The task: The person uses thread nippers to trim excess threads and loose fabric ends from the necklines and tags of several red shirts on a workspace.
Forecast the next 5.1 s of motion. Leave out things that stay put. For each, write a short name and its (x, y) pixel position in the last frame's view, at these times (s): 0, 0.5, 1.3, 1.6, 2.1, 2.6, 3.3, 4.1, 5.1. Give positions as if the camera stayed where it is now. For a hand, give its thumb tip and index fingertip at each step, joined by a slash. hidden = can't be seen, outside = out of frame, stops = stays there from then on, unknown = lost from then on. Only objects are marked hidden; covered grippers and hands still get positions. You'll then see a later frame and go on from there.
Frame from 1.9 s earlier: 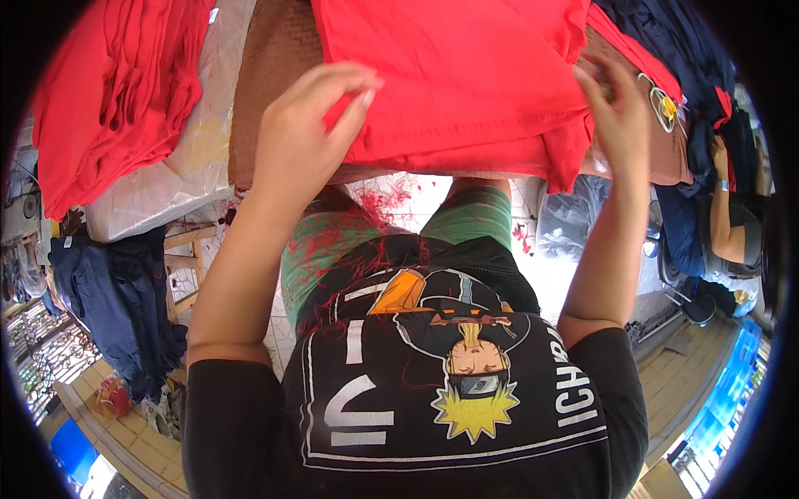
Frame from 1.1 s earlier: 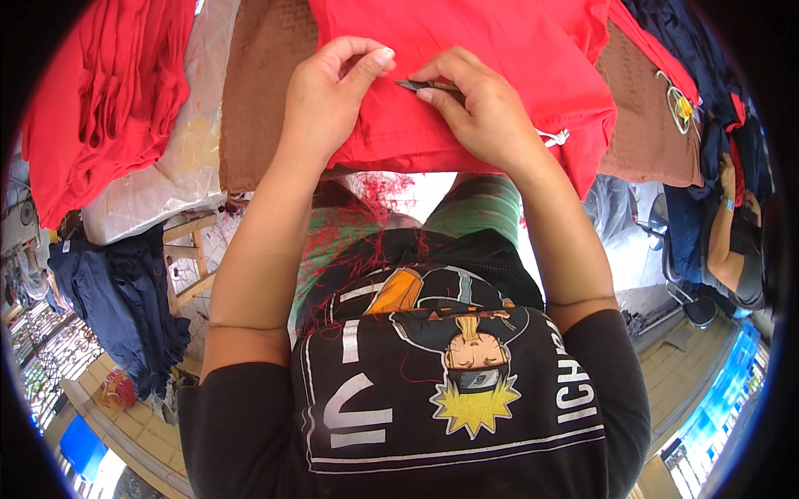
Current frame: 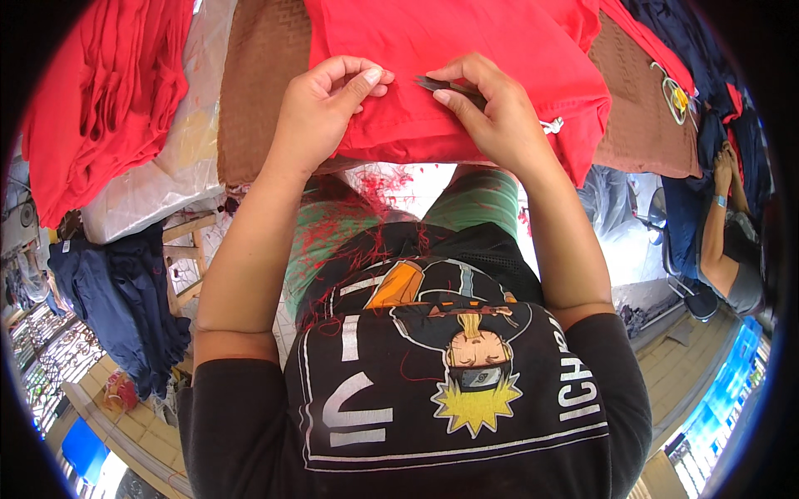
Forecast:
red shirt: (456, 62) (458, 60) (449, 62) (444, 43) (420, 42) (422, 45) (422, 40) (433, 52) outside
thread nippers: (449, 87) (442, 83) (543, 87) (638, 70) (481, 10) (428, 63) (438, 64) (485, 39) (645, 30)
left hand: (375, 71)/(384, 72) (355, 124)/(357, 143) (309, 89)/(315, 57) (263, 69)/(284, 53) (366, 63)/(369, 49) (381, 58)/(373, 52) (389, 85)/(385, 74) (219, 90)/(304, 127) outside
right hand: (438, 94)/(437, 80) (429, 90)/(427, 74) (513, 86)/(503, 55) (586, 56)/(581, 43) (474, 18)/outside (423, 68)/(422, 55) (431, 69)/(429, 59) (468, 45)/(466, 29) (630, 14)/(629, 10)

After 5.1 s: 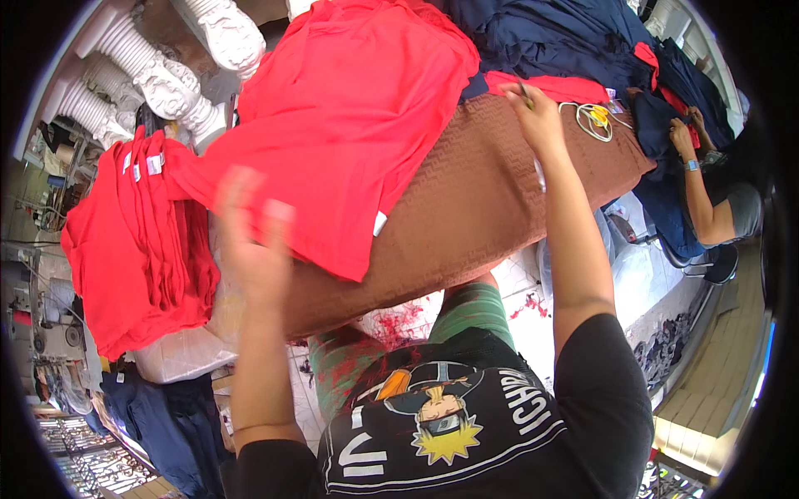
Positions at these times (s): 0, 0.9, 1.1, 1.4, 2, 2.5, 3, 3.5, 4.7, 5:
red shirt: (343, 131) (350, 217) (350, 217) (338, 216) (343, 234) (345, 233) (346, 236) (346, 237) (338, 212) (340, 198)
thread nippers: (526, 95) (506, 189) (497, 207) (462, 215) (494, 235) (469, 276) (460, 276) (445, 273) (504, 211) (467, 203)
left hand: (279, 210)/(247, 178) (260, 260)/(259, 235) (401, 259)/(407, 237) (425, 236)/(424, 226) (422, 290)/(409, 282) (423, 282)/(420, 277) (418, 275)/(416, 269) (416, 272)/(414, 265) (415, 216)/(412, 194) (414, 217)/(416, 198)
right hand: (508, 92)/(508, 86) (479, 196)/(474, 198) (479, 214)/(467, 203) (448, 232)/(441, 216) (478, 244)/(479, 225) (459, 282)/(460, 265) (456, 283)/(455, 269) (446, 282)/(444, 269) (478, 213)/(474, 201) (440, 209)/(440, 196)

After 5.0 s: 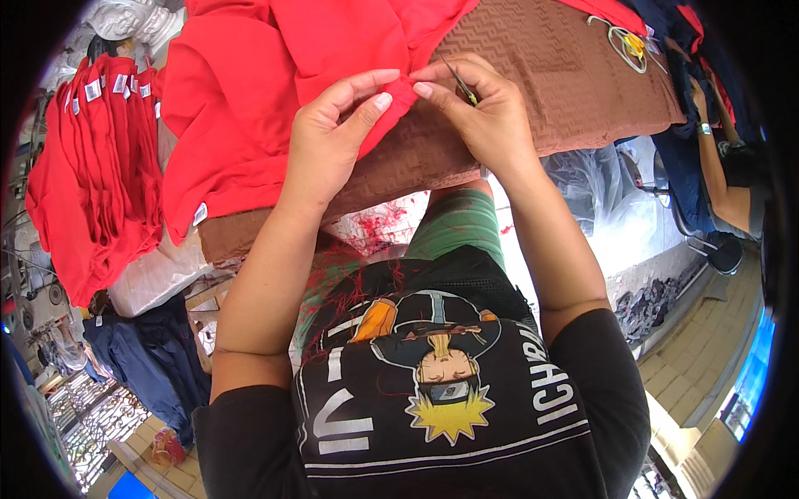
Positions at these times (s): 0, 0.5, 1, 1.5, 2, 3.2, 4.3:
red shirt: (287, 77) (280, 81) (288, 93) (289, 106) (291, 107) (292, 104) (287, 88)
thread nippers: (462, 85) (460, 89) (475, 89) (462, 126) (457, 127) (491, 114) (462, 104)
left hand: (385, 96)/(391, 73) (419, 103)/(416, 83) (416, 123)/(408, 123) (416, 119)/(409, 120) (418, 123)/(412, 121) (414, 156)/(422, 113) (394, 105)/(389, 99)
right hand: (423, 88)/(424, 73) (426, 89)/(430, 78) (447, 96)/(453, 81) (451, 136)/(450, 120) (443, 140)/(443, 127) (460, 118)/(451, 93) (438, 109)/(445, 88)

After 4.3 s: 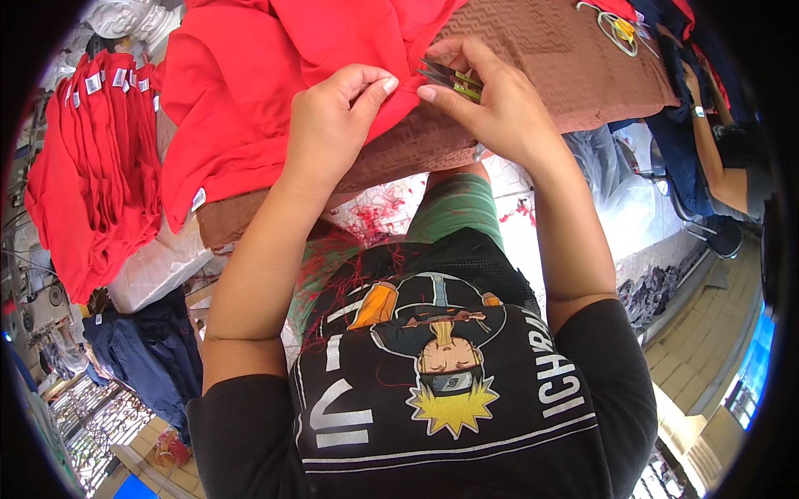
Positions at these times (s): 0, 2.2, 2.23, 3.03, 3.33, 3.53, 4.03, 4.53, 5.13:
thread nippers: (454, 80) (467, 85) (467, 85) (483, 100) (468, 119) (464, 119) (502, 95) (513, 82) (436, 94)
left hand: (388, 84)/(384, 80) (411, 109)/(386, 77) (410, 107)/(386, 75) (390, 86)/(394, 88) (393, 86)/(400, 88) (397, 89)/(401, 89) (385, 146)/(381, 141) (378, 102)/(375, 82) (362, 107)/(371, 97)
right hand: (431, 85)/(438, 67) (425, 69)/(421, 87) (426, 69)/(422, 88) (450, 95)/(455, 82) (449, 131)/(456, 105) (451, 129)/(459, 109) (488, 101)/(495, 80) (488, 87)/(499, 61) (422, 115)/(418, 78)

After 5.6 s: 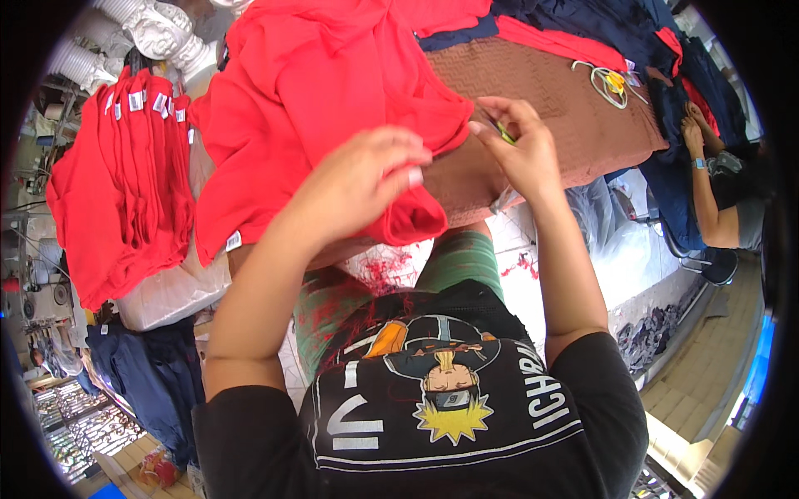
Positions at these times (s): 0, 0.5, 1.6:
red shirt: (318, 119) (390, 90) (369, 139)
thread nippers: (497, 127) hidden (493, 153)
left hand: (416, 180)/(424, 161) outside (460, 160)/(460, 147)
right hand: (473, 127)/(486, 107) (597, 52)/(623, 70) (487, 152)/(483, 142)

